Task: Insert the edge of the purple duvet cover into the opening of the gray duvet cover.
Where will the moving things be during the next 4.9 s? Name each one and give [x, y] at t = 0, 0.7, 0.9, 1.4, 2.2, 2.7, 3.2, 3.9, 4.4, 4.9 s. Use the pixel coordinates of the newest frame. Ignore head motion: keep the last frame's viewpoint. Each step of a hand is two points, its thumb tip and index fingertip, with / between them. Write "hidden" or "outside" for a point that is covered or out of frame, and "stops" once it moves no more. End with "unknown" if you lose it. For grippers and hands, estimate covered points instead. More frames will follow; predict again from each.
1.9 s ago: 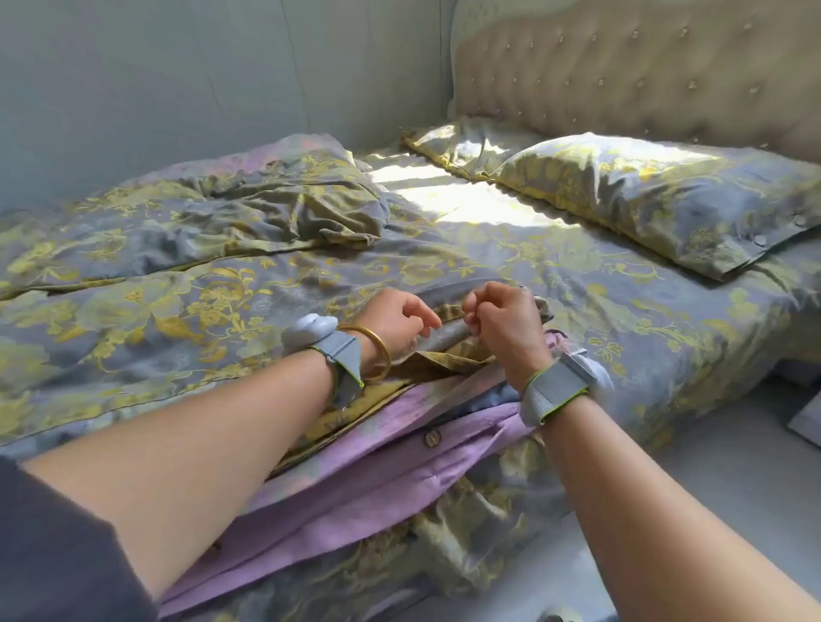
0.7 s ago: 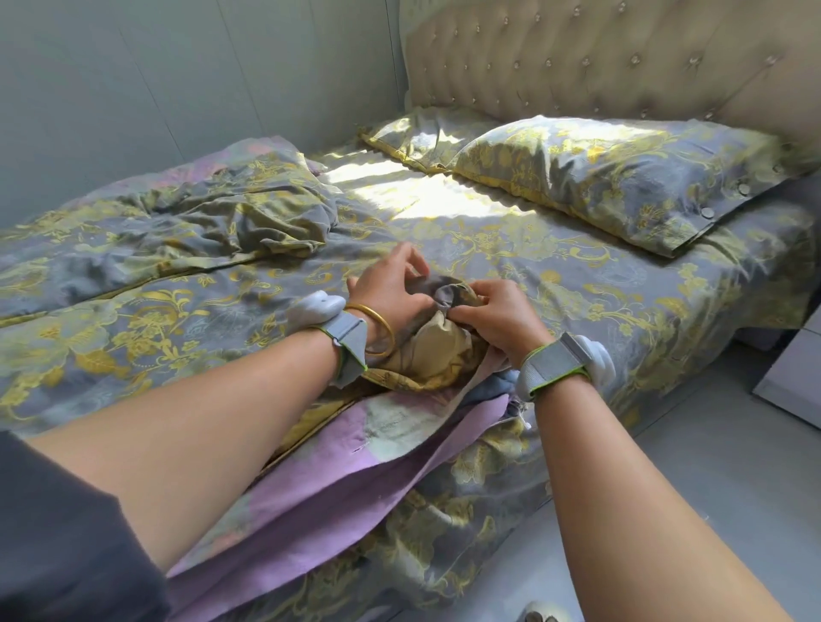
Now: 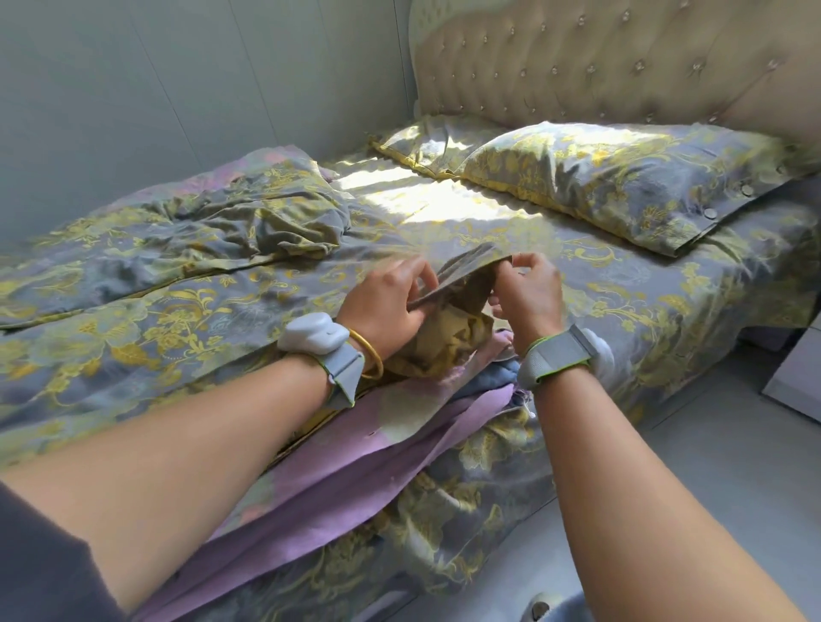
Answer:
gray duvet cover with yellow flowers: [192, 321] [183, 321] [182, 319] [169, 325] [175, 329] [172, 323] [180, 322] [182, 326] [180, 331] [163, 337]
left hand: [429, 302]/[433, 286] [419, 293]/[418, 296] [427, 290]/[423, 280] [428, 284]/[442, 287] [428, 320]/[436, 320] [444, 321]/[444, 319] [468, 301]/[465, 302] [449, 305]/[454, 311] [452, 310]/[453, 314] [411, 338]/[419, 347]
right hand: [497, 261]/[497, 263] [508, 300]/[499, 314] [498, 299]/[508, 299] [452, 311]/[444, 284] [480, 289]/[475, 283] [484, 282]/[475, 279] [471, 279]/[466, 281] [452, 307]/[458, 292] [461, 302]/[471, 313] [480, 333]/[457, 319]

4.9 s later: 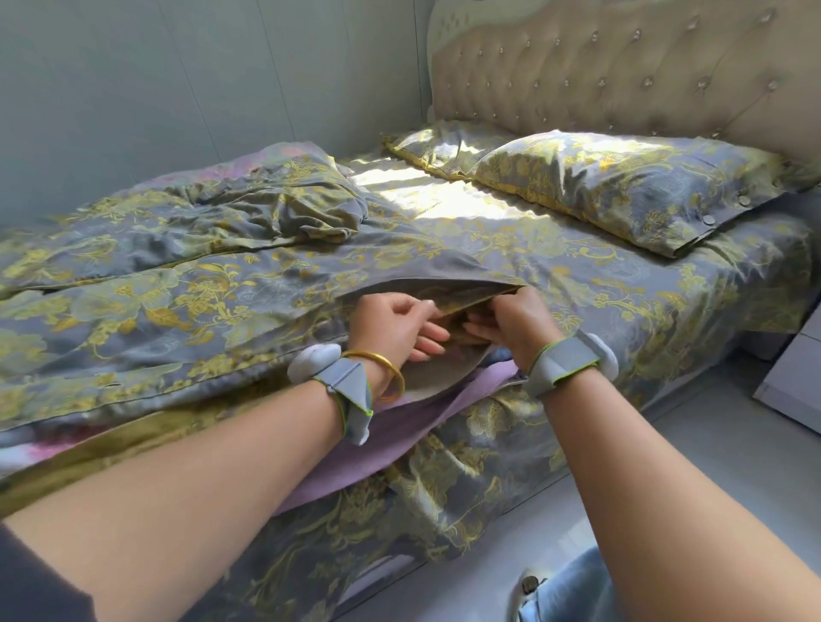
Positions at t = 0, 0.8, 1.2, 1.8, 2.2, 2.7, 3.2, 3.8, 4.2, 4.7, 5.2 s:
gray duvet cover with yellow flowers: [212, 289] [208, 301] [205, 305] [201, 310] [199, 316] [200, 318] [198, 317] [188, 322] stops
left hand: [432, 303]/[439, 312] [344, 376]/[362, 362] [328, 382]/[336, 381] [326, 381]/[334, 383] [335, 372]/[327, 389] [328, 374]/[325, 377] [329, 372]/[325, 380] [293, 385]/[277, 375] [326, 381]/[342, 402] [273, 396]/[273, 395] [191, 409]/[190, 412]
right hand: [492, 308]/[471, 295] [508, 324]/[489, 311] [432, 383]/[418, 370] [327, 401]/[337, 401] [338, 397]/[336, 398] [327, 377]/[327, 389] [340, 391]/[346, 391] [349, 363]/[337, 371] [357, 349]/[341, 364] [244, 418]/[263, 391] [316, 421]/[306, 410]

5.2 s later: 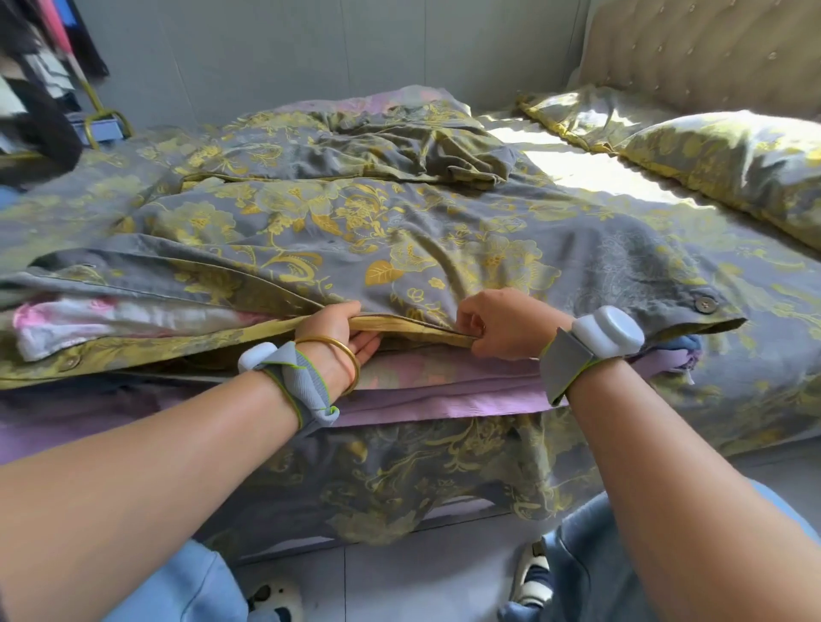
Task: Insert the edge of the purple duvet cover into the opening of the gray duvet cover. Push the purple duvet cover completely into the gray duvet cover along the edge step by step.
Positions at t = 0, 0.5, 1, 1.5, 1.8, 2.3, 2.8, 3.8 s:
gray duvet cover with yellow flowers: [378, 224] [366, 222] [343, 225] [327, 233] stops
left hand: [364, 305]/[365, 306] [327, 320]/[327, 319] [301, 334]/[298, 329] [288, 314]/[287, 320] [287, 313]/[282, 314] [282, 318]/[287, 315] [279, 322]/[282, 319] [282, 318]/[277, 323]
right hand: [471, 347]/[460, 334] [345, 348]/[357, 330] [291, 304]/[291, 303] [288, 296]/[287, 300] [289, 283]/[285, 288] [290, 315]/[292, 310] [292, 326]/[292, 321] [286, 311]/[286, 313]

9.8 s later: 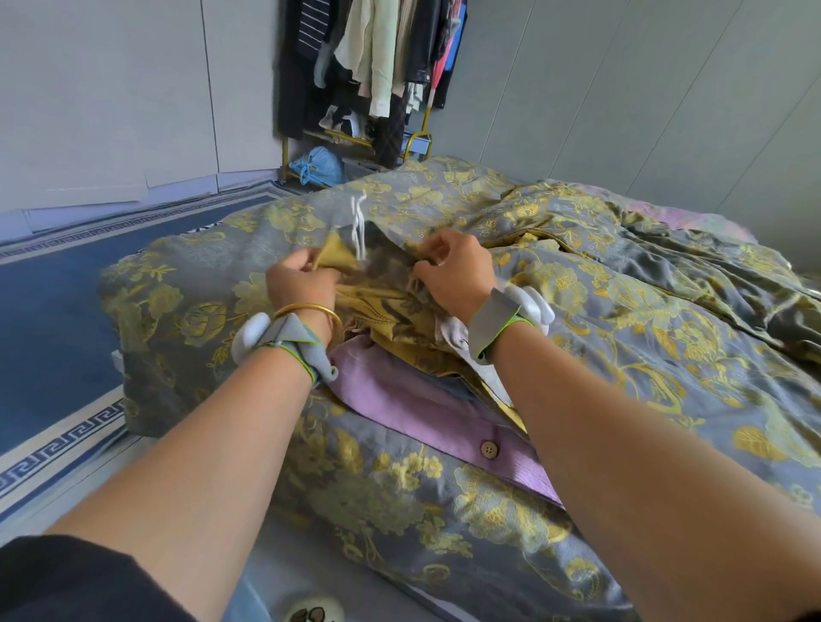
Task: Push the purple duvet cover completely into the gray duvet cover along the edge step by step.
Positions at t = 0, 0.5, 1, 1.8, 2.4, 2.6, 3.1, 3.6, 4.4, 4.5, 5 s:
gray duvet cover with yellow flowers: [622, 308] [607, 305] [602, 299] [630, 306] [668, 332] [673, 335] [683, 341] [681, 341] [684, 344] [684, 343] [674, 337]
left hand: [345, 271]/[340, 256] [294, 255]/[304, 241] [369, 308]/[362, 307] [382, 267]/[386, 280] [435, 277]/[436, 301] [490, 347]/[488, 346] [525, 408]/[530, 411] [524, 418]/[530, 412] [535, 406]/[536, 409] [535, 403]/[537, 406] [564, 373]/[565, 375]
right hand: [418, 264]/[417, 256] [378, 338]/[392, 282] [467, 260]/[463, 247] [445, 272]/[430, 264] [547, 412]/[519, 369] [544, 426]/[522, 372] [542, 423]/[544, 405] [549, 392]/[546, 393] [549, 387]/[547, 386] [541, 392]/[546, 389] [568, 358]/[576, 359]

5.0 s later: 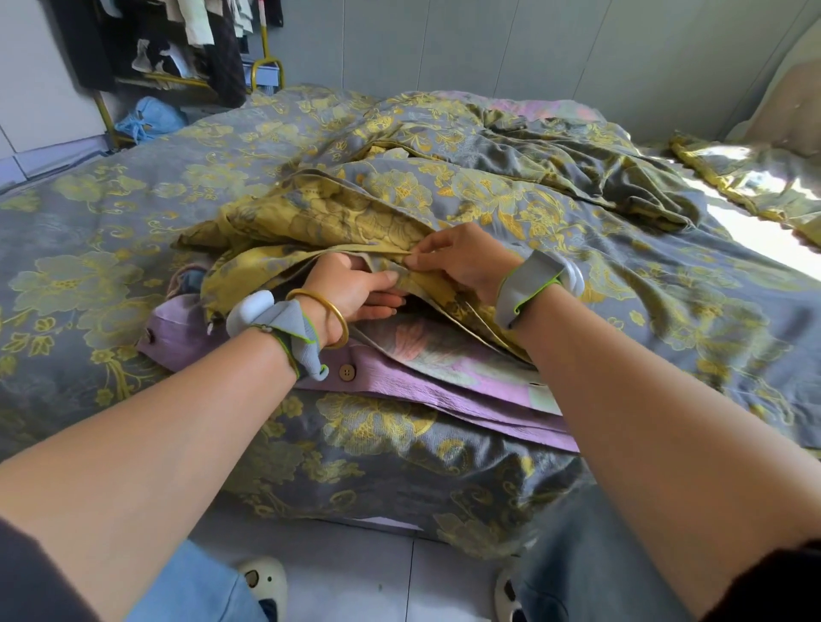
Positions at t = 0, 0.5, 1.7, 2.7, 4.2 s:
gray duvet cover with yellow flowers: [488, 212] [480, 205] [493, 213] [499, 214] [536, 227]
left hand: [398, 276]/[399, 277] [405, 251]/[407, 263] [340, 235]/[342, 261] [245, 301]/[234, 287] [502, 304]/[497, 307]
right hand: [402, 260]/[414, 259] [432, 260]/[416, 252] [398, 309]/[387, 294] [437, 324]/[404, 300] [618, 316]/[590, 303]

